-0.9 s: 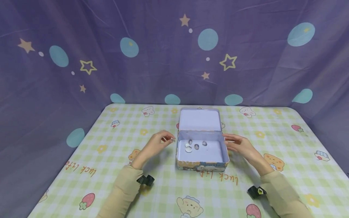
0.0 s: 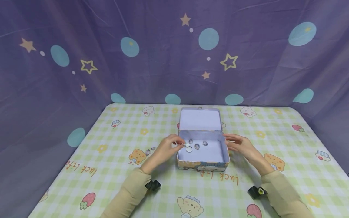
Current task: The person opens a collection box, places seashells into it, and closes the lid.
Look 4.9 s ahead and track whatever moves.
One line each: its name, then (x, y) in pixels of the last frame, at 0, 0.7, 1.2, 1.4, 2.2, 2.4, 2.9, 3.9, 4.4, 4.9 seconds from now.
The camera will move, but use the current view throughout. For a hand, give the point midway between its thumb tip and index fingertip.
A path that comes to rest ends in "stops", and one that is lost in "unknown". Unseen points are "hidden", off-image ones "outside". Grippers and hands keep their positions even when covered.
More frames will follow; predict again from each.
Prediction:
small pale seashell: (187, 145) (186, 156) stops
gray-purple seashell: (153, 148) (153, 148) (153, 148) (153, 148) (153, 148) (153, 147) (153, 147) (155, 147) (161, 145) (172, 142)
left hand: (180, 145) (174, 141) (162, 136) (158, 138) (151, 145) (150, 146) (150, 147) (152, 148) (158, 144) (170, 142)

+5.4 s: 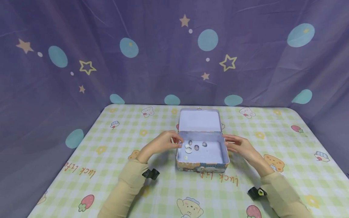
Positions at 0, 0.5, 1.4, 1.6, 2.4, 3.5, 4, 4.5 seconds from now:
gray-purple seashell: (181, 144) (187, 144) (214, 146) stops
left hand: (179, 144) (184, 146) (181, 144) (176, 143) (154, 146) (145, 151) (146, 153) (145, 154)

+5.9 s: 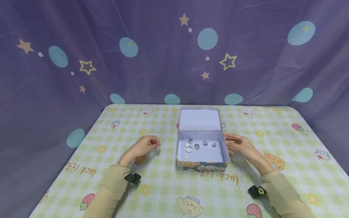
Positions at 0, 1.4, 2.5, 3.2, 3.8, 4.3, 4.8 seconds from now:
gray and cream seashell: (158, 147) (182, 139) (192, 147) (194, 150) stops
left hand: (155, 146) (180, 138) (190, 145) (192, 147) (184, 133) (174, 120) (174, 116)
right hand: (221, 138) (220, 138) (221, 138) (221, 138) (220, 134) (223, 119) (220, 116)

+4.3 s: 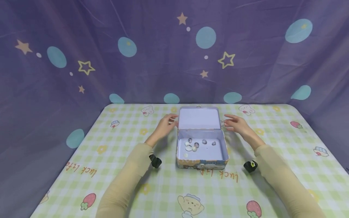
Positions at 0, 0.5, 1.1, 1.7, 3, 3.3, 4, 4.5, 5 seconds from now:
cartoon tin box with hinged lid: (201, 140) (201, 140) (202, 139) (201, 136) (202, 138) (202, 140) (202, 147) stops
left hand: (174, 119) (173, 115) (176, 117) (174, 114) (172, 115) (172, 118) (172, 130) (172, 138) (172, 144)
right hand: (222, 118) (219, 115) (217, 117) (219, 113) (221, 118) (222, 121) (223, 130) (226, 132) (217, 141)

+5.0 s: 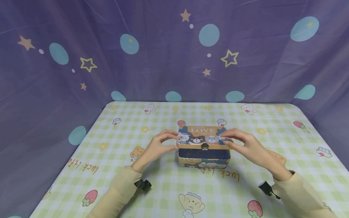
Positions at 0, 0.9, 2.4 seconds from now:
left hand: (174, 143) (174, 150) (176, 156)
right hand: (219, 140) (202, 156) (202, 165)

